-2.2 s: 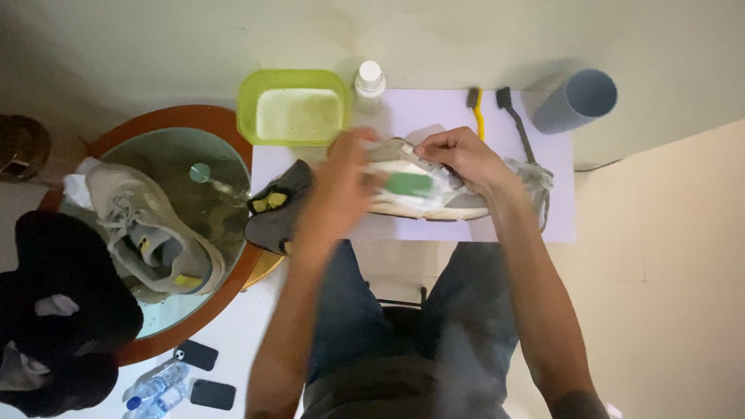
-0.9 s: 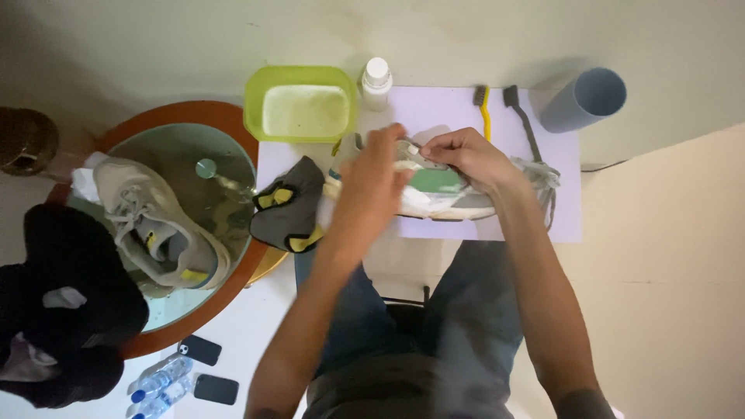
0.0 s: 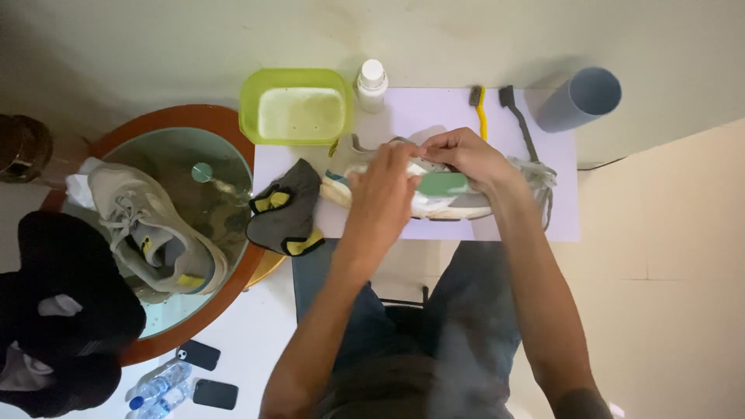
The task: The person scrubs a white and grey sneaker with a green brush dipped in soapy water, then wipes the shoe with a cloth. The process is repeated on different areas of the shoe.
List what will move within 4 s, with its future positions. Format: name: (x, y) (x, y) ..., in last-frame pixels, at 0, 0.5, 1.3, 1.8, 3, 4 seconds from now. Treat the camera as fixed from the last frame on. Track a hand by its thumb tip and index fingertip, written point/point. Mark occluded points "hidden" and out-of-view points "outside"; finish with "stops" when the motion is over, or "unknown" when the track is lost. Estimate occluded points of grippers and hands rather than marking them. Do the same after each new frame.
green scrub brush: (424, 184) (416, 177) (401, 183) (420, 186) (417, 192) (401, 176)
left hand: (416, 179)/(413, 149) (409, 174)/(403, 151) (399, 198)/(393, 193) (415, 197)/(408, 195) (413, 200)/(406, 197) (399, 188)/(392, 184)

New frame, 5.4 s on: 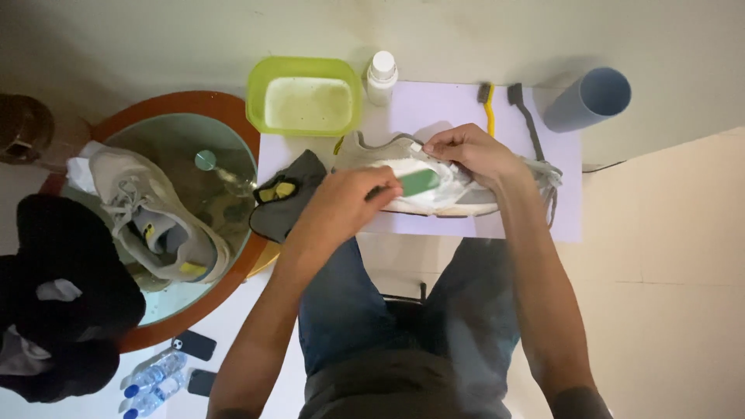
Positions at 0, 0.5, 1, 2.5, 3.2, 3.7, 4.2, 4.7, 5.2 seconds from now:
green scrub brush: (403, 185) (413, 182) (415, 190) (373, 191) (361, 186) (360, 179) (371, 188) (363, 181) (351, 180)
left hand: (398, 194)/(393, 188) (412, 191)/(404, 189) (411, 197)/(407, 188) (361, 189)/(353, 182) (350, 183)/(341, 178) (355, 177)/(346, 174) (360, 183)/(352, 177) (359, 179)/(351, 175) (339, 175)/(333, 171)

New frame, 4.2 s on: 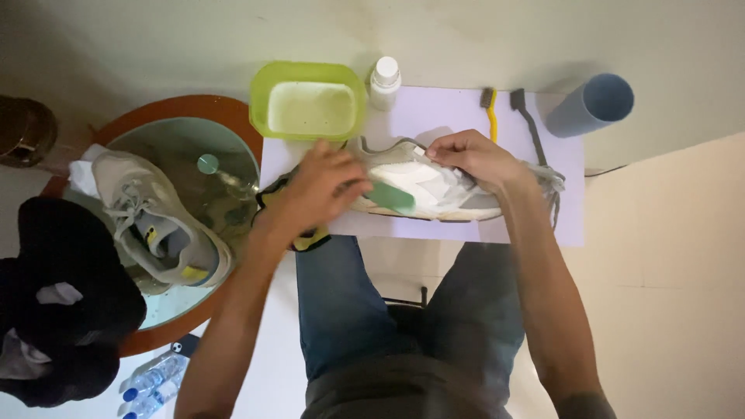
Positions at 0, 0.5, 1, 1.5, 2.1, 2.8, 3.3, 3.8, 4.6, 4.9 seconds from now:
green scrub brush: (375, 192) (367, 184) (355, 184) (370, 185) (379, 189) (313, 108) (298, 96) (292, 120) (383, 169) (379, 174)
left hand: (364, 186)/(356, 181) (363, 183)/(355, 179) (343, 179)/(337, 175) (365, 183)/(356, 179) (373, 191)/(366, 184) (294, 111)/(300, 110) (283, 98)/(279, 103) (288, 137)/(284, 126) (376, 188)/(369, 179) (373, 188)/(365, 177)

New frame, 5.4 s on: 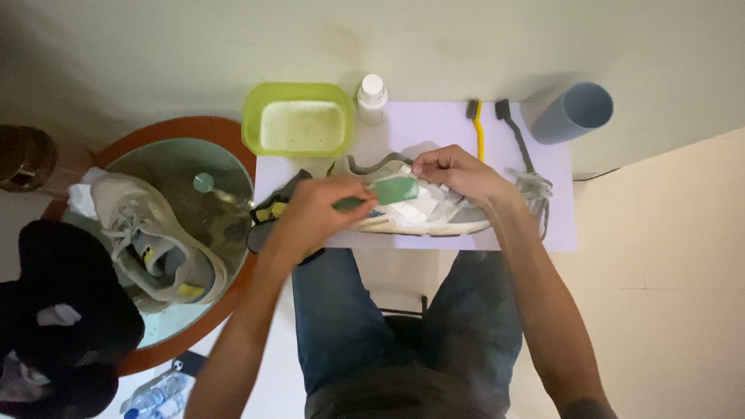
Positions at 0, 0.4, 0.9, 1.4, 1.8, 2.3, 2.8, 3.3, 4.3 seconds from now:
green scrub brush: (376, 193) (366, 190) (383, 193) (352, 190) (359, 189) (391, 203) (367, 188) (424, 212) (398, 226)
white and grey unlaced sneaker: (423, 204) (423, 204) (420, 205) (424, 202) (424, 202) (421, 205) (420, 209) (418, 215) (420, 230)
left hand: (374, 204)/(366, 191) (363, 202)/(354, 193) (378, 204)/(372, 192) (349, 205)/(342, 195) (355, 200)/(345, 193) (388, 210)/(381, 205) (356, 183)/(361, 173) (410, 209)/(410, 199) (384, 226)/(381, 219)
right hand: (419, 175)/(415, 179) (417, 174)/(420, 184) (421, 178)/(416, 182) (419, 174)/(418, 179) (420, 172)/(416, 178) (416, 176)/(417, 184) (446, 190)/(423, 185) (453, 195)/(421, 198) (451, 195)/(419, 216)

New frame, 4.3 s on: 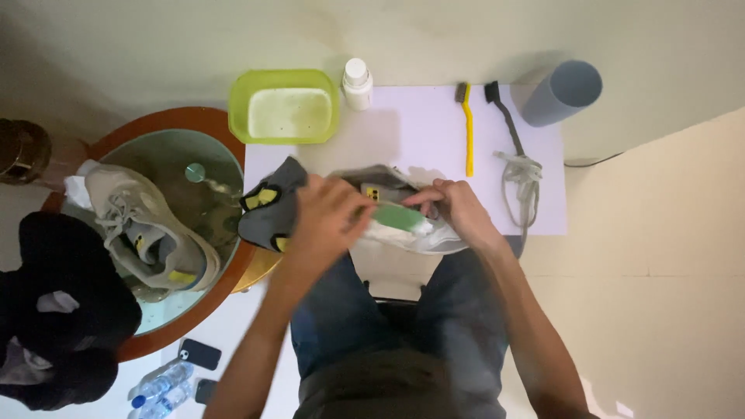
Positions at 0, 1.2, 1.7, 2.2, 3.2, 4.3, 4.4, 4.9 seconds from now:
green scrub brush: (382, 213) (267, 114) (269, 121) stops
white and grey unlaced sneaker: (407, 218) (390, 213) (390, 214) (393, 213) (404, 192) stops
grey and yellow cloth: (272, 207) (272, 207) (272, 202) (256, 215) (373, 169) (352, 196) (342, 181) (363, 150)
left hand: (369, 213)/(365, 206) (256, 124)/(250, 106) (262, 191)/(237, 174) (266, 219)/(241, 188) (385, 202)/(379, 170) (337, 186)/(337, 165) (329, 180)/(324, 156) (407, 192)/(403, 127)
right hand: (438, 181)/(407, 203) (418, 198)/(402, 214) (403, 226)/(398, 225) (407, 202)/(404, 203) (412, 155)/(403, 162) (424, 127)/(387, 159) stops

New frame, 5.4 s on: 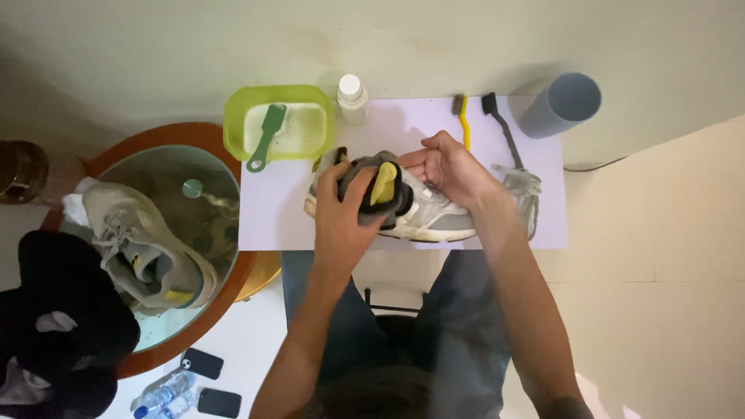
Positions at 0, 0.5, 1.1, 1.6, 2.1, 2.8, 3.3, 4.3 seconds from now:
green scrub brush: (267, 136) (267, 136) (267, 136) (267, 136) (267, 136) (267, 136) (267, 136) (289, 131)
grey and yellow cloth: (375, 190) (348, 200) (401, 184) (433, 208) (454, 225) (271, 211) (274, 215) (274, 215)
left hand: (386, 214)/(373, 166) (338, 228)/(349, 196) (402, 197)/(420, 168) (425, 231)/(442, 196) (436, 248)/(453, 209) (274, 218)/(246, 190) (249, 190)/(229, 176) (264, 147)/(276, 124)
right hand: (428, 141)/(392, 167) (431, 136)/(393, 163) (436, 129)/(408, 163) (439, 129)/(398, 171) (438, 127)/(396, 168) (420, 190)/(412, 178) (416, 195)/(410, 182) (408, 188)/(396, 179)

